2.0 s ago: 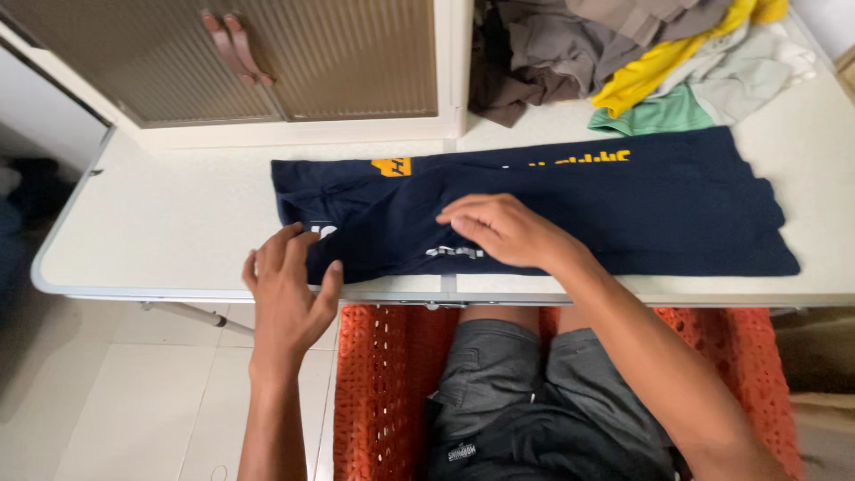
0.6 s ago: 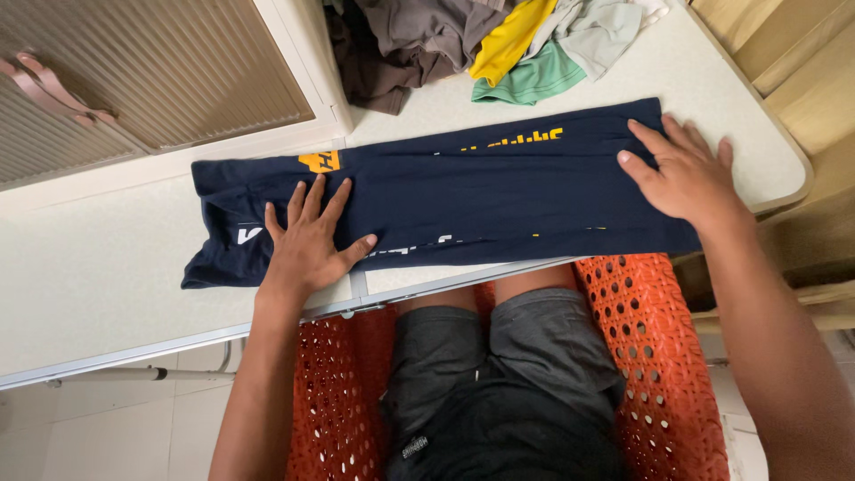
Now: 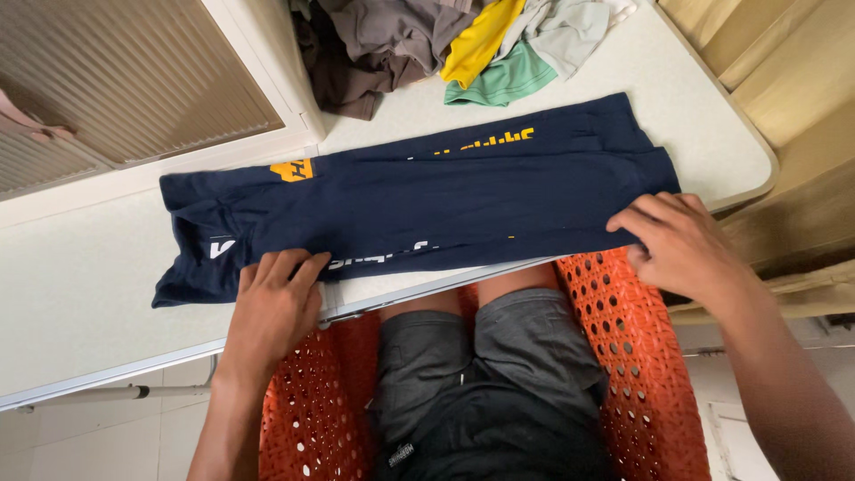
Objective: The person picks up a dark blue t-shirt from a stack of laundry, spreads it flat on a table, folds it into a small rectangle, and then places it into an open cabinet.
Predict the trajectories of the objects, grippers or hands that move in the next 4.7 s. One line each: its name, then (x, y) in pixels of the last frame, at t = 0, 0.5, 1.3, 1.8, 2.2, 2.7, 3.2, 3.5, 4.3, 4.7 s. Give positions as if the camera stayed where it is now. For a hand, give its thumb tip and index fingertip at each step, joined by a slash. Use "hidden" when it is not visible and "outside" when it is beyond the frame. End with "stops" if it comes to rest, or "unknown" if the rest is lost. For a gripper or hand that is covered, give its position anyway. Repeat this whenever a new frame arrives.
dark blue t-shirt with yellow print: (427, 203) (424, 206) (416, 211) (407, 204) (462, 197) (435, 195) (430, 200) (421, 199) (416, 207) (411, 219)
left hand: (312, 287)/(325, 256) (302, 294)/(313, 263) (579, 125)/(582, 91) (600, 107)/(603, 98) (622, 68)/(635, 53) (465, 118)/(484, 109) (532, 183)/(527, 155) (532, 152)/(532, 124) (544, 123)/(543, 98) (544, 107)/(560, 101)
right hand: (629, 249)/(614, 230) (674, 254)/(657, 252) (660, 231)/(653, 228) (673, 212)/(674, 209) (711, 170)/(722, 167) (560, 224)/(560, 211) (532, 246)/(535, 226) (572, 206)/(571, 199) (571, 200)/(609, 163) (595, 202)/(609, 204)

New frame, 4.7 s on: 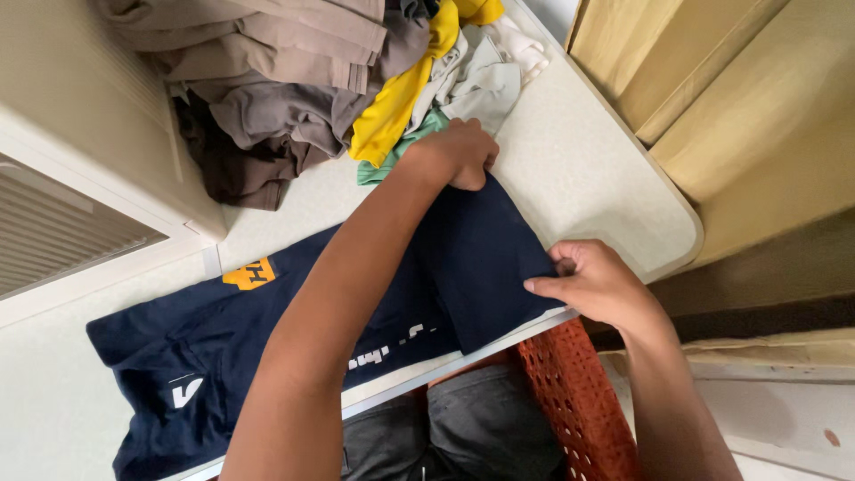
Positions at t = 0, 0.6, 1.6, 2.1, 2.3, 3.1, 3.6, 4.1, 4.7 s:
dark blue t-shirt with yellow print: (334, 321) (375, 304) (425, 244) (409, 242) (403, 253) (393, 251) stops
left hand: (470, 178)/(487, 169) (487, 167)/(528, 158) (464, 109)/(482, 94) (435, 281)/(437, 232) (481, 320)/(490, 281) (460, 291)/(471, 289) (434, 315)/(450, 296) (441, 320)/(449, 308) (467, 305)/(468, 308)
right hand: (532, 286)/(546, 286) (564, 275)/(575, 281) (545, 247)/(563, 250) (554, 301)/(534, 261) (555, 287)/(546, 258) (542, 263)/(546, 257) (528, 265)/(525, 263) (523, 282)/(521, 274) (511, 280)/(516, 255)

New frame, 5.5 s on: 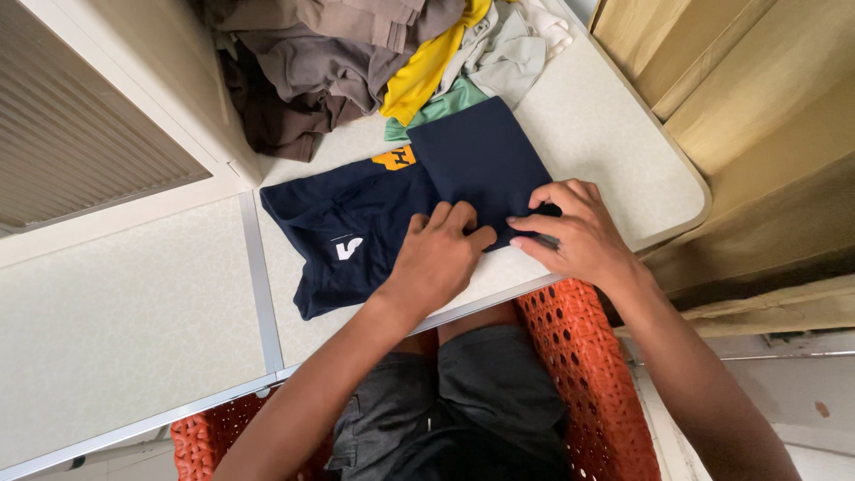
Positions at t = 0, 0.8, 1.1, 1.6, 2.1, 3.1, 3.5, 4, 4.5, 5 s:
left hand: (476, 254)/(491, 239) (411, 238)/(404, 239) (415, 258)/(421, 254) (428, 261)/(430, 257) (435, 282)/(438, 274) (425, 164)/(427, 127) (412, 151)/(410, 144) (404, 135)/(396, 134) (400, 142)/(396, 140) (403, 141)/(402, 132)
right hand: (516, 249)/(515, 225) (482, 259)/(466, 201) (481, 240)/(465, 203) (480, 240)/(465, 204) (479, 239)/(465, 187) (482, 242)/(468, 208) (488, 244)/(466, 207) (487, 247)/(469, 213) (428, 163)/(416, 137) (425, 149)/(420, 141)

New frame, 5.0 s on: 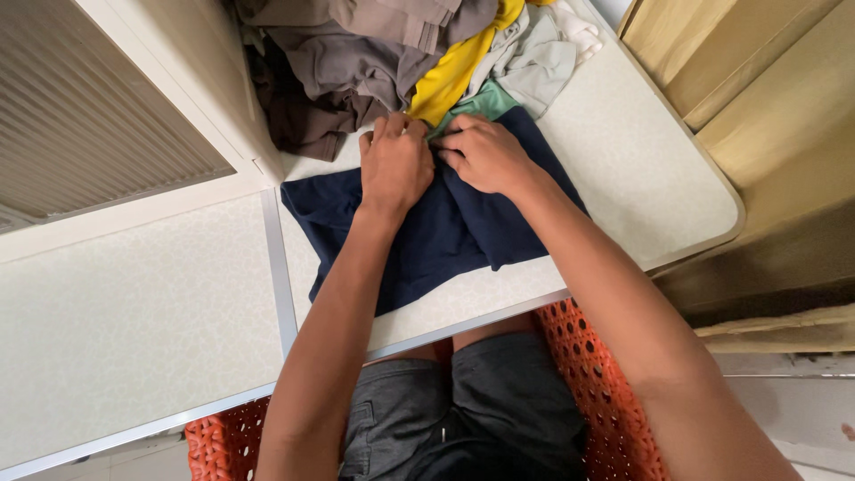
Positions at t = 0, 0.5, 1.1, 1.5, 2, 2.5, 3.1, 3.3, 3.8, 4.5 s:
dark blue t-shirt with yellow print: (430, 216) (433, 219) (438, 220) (437, 211) (439, 211) (456, 213) (477, 215) (466, 219) (456, 226) (436, 229)
left hand: (423, 147)/(422, 137) (430, 168)/(431, 159) (445, 182)/(437, 155) (489, 194)/(474, 152) (484, 193)/(473, 154) (500, 200)/(488, 157) (374, 178)/(390, 179) (391, 193)/(381, 179) (368, 186)/(358, 174) (410, 339)/(421, 307)
right hand: (444, 155)/(439, 147) (452, 163)/(452, 154) (465, 222)/(476, 167) (480, 211)/(481, 177) (530, 228)/(537, 191) (576, 191)/(567, 179) (453, 242)/(461, 212) (431, 261)/(433, 260) (416, 294)/(414, 276) (463, 304)/(444, 293)

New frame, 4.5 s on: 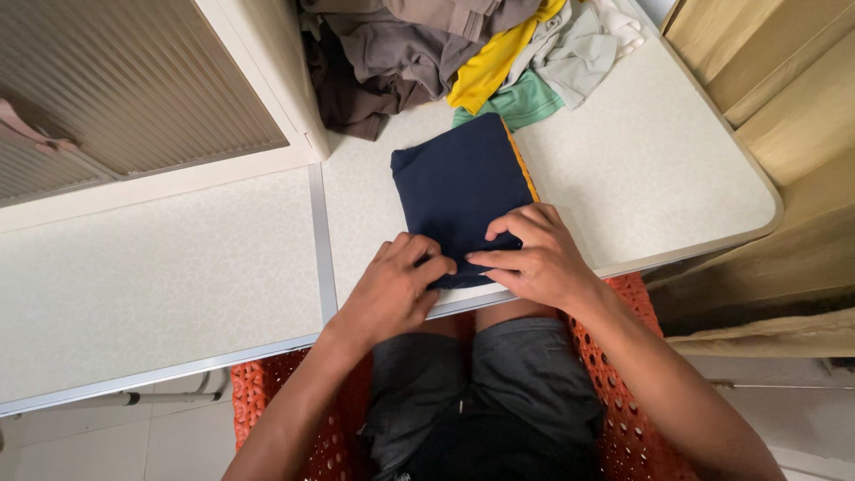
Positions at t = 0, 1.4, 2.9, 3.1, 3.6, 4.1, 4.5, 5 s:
dark blue t-shirt with yellow print: (468, 198) (464, 196) (460, 181) (463, 193) (470, 203) (474, 199) (468, 197) (467, 196)
left hand: (438, 299)/(450, 269) (442, 286)/(447, 259) (472, 224)/(469, 198) (544, 228)/(542, 170) (504, 148)/(494, 122) (426, 132)/(421, 125) (420, 125)/(418, 125) (420, 130)/(416, 134)
right hand: (488, 272)/(472, 260) (527, 260)/(527, 242) (473, 210)/(493, 186) (437, 234)/(458, 180) (437, 239)/(485, 178) (483, 132)/(486, 108) (476, 117)/(486, 121) (458, 225)/(457, 194)

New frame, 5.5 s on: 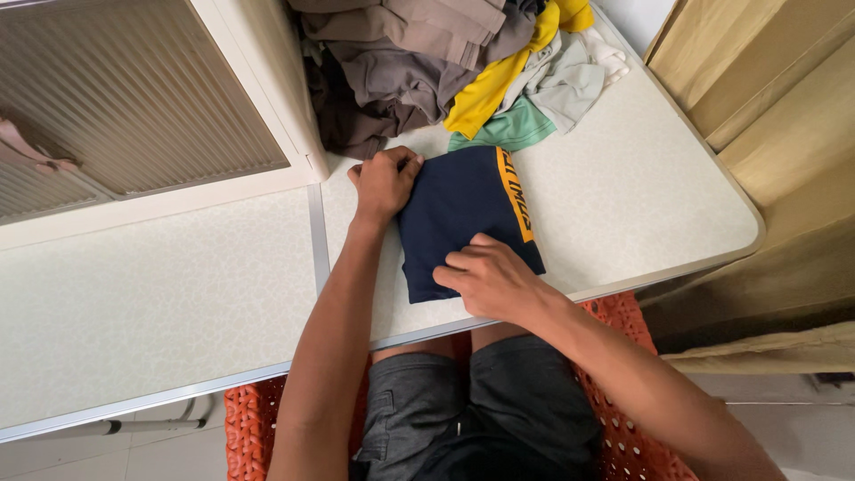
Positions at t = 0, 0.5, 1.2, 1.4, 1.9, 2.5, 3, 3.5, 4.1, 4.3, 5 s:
dark blue t-shirt with yellow print: (468, 222) (469, 221) (472, 272) (488, 291) (491, 244) (482, 249) (489, 250) (487, 246) (480, 249) stops
left hand: (421, 161)/(417, 166) (420, 161)/(416, 166) (391, 209)/(400, 173) (399, 276)/(442, 233) (422, 259)/(384, 213) (451, 283)/(420, 231) (409, 222)/(405, 210) (424, 241)/(408, 217) (412, 308)/(409, 250) (421, 304)/(422, 253) (413, 280)/(407, 277)
right hand: (464, 283)/(456, 283) (423, 293)/(411, 284) (502, 319)/(468, 319) (538, 364)/(524, 314) (527, 205)/(530, 197) (498, 269)/(451, 200) (424, 198)/(426, 189) (449, 153)/(463, 153) (411, 180)/(421, 172) (425, 162)/(434, 154) (413, 195)/(440, 180)

